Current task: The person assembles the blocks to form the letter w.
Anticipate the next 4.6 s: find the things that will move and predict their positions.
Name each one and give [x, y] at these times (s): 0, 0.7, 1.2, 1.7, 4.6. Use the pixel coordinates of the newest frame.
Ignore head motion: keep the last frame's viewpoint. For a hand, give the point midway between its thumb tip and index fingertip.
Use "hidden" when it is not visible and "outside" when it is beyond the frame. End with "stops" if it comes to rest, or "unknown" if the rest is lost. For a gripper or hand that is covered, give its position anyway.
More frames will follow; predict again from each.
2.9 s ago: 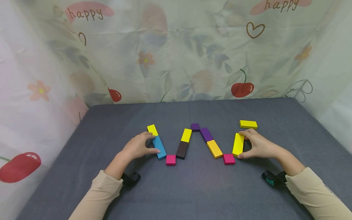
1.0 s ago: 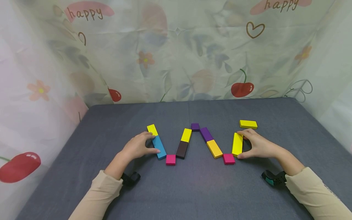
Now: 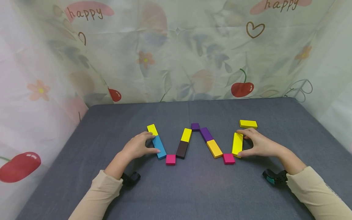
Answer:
right hand: [235, 142] [244, 125] [247, 122] [247, 122] [242, 123]

